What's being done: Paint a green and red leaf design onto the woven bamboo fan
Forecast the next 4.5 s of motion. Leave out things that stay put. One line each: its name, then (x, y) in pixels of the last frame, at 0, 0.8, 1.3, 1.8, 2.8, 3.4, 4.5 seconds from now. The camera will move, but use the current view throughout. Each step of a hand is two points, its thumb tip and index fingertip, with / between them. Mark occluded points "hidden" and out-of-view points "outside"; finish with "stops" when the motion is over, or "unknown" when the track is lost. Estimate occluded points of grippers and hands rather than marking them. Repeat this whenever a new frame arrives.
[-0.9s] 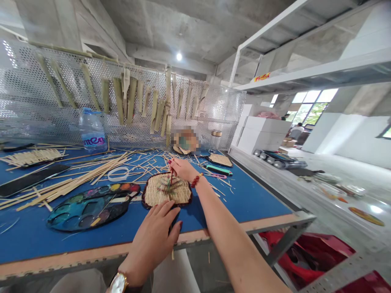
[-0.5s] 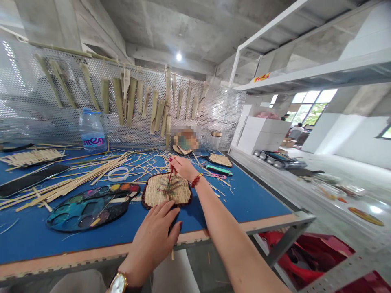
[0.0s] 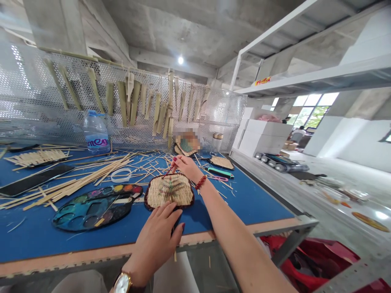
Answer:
thin red paintbrush: (172, 168) (171, 175) (168, 178) (166, 181) (179, 178) (179, 178) (194, 162)
right hand: (173, 158)/(172, 166) (175, 168)/(172, 174) (172, 170)/(169, 176) (167, 174)/(166, 181) (177, 168)/(178, 177) (180, 166)/(181, 175) (196, 154)/(192, 161)

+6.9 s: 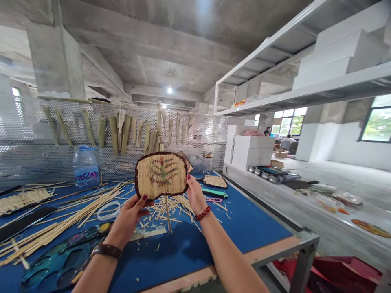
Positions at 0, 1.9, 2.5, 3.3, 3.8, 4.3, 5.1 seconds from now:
woven bamboo fan with leaf design: (162, 175) (165, 250) (166, 257) (163, 247) (153, 210) stops
thin red paintbrush: hidden (128, 212) (131, 216) (133, 208) (177, 177) (166, 192) (170, 190)
left hand: (149, 197)/(149, 195) (123, 275)/(138, 262) (124, 277)/(137, 259) (126, 272)/(135, 254) (140, 227)/(137, 221) (137, 229)/(136, 221) (135, 229)/(135, 220)
right hand: (187, 177)/(179, 174) (135, 205)/(136, 207) (130, 209)/(131, 216) (139, 197)/(138, 204) (184, 172)/(180, 177) (171, 188)/(167, 193) (177, 183)/(173, 188)

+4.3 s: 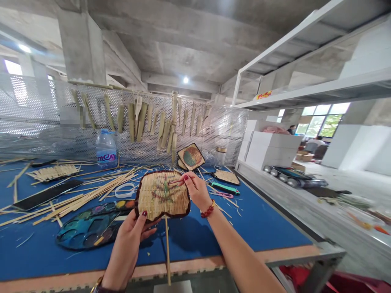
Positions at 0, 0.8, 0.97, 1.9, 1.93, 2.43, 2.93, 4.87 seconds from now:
woven bamboo fan with leaf design: (163, 195) (163, 195) (163, 195) (163, 194) (163, 194) (165, 195) (164, 196) (179, 207)
thin red paintbrush: (179, 180) (183, 178) (185, 177) (185, 177) (184, 177) (188, 174) (182, 177) hidden
left hand: (151, 210)/(149, 203) (149, 210)/(149, 201) (149, 209)/(149, 201) (150, 210)/(149, 201) (150, 210)/(149, 201) (151, 210)/(150, 203) (151, 210)/(150, 203) (153, 217)/(160, 206)
right hand: (185, 176)/(181, 181) (191, 172)/(186, 177) (193, 172)/(188, 177) (192, 172)/(188, 177) (192, 172)/(188, 177) (196, 171)/(191, 173) (188, 175)/(183, 178) unknown

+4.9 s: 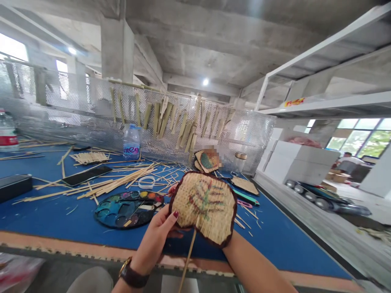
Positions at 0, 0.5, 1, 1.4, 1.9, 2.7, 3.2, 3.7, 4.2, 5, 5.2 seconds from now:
woven bamboo fan with leaf design: (202, 207) (200, 203) (189, 193) (186, 191) stops
thin red paintbrush: hidden hidden hidden (201, 177) (195, 181) (202, 174) (197, 176) (204, 174) (195, 185) (200, 181) (208, 179)
left hand: (179, 211)/(183, 203) (179, 210)/(182, 203) (176, 205)/(174, 198) (176, 204)/(172, 196) (175, 204)/(171, 194) (176, 204)/(172, 194) (176, 204)/(172, 195) (175, 204)/(172, 196) stops

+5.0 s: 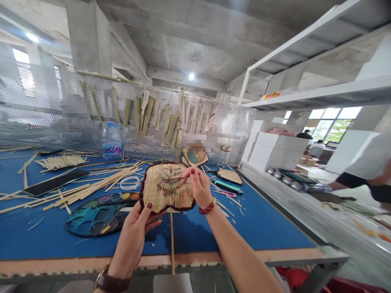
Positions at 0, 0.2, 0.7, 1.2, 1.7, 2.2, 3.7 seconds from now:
thin red paintbrush: (181, 177) (190, 174) (186, 180) (188, 181) (187, 185) (189, 180) (189, 180)
right hand: (193, 170)/(184, 179) (205, 165)/(194, 174) (198, 167)/(192, 178) (201, 166)/(193, 178) (193, 170)/(190, 182) (197, 167)/(192, 179) (196, 166)/(192, 178)

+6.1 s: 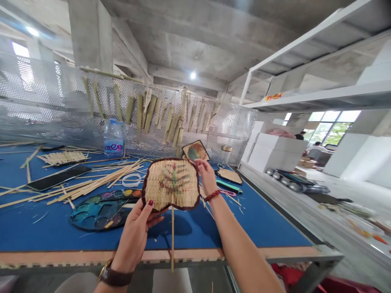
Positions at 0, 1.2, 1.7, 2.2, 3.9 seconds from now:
woven bamboo fan with leaf design: (172, 185) (168, 183) (168, 183) (170, 181) (189, 200)
left hand: (155, 201)/(156, 194) (154, 199)/(154, 195) (155, 200)/(154, 193) (155, 200)/(154, 193) (166, 207)/(170, 198)

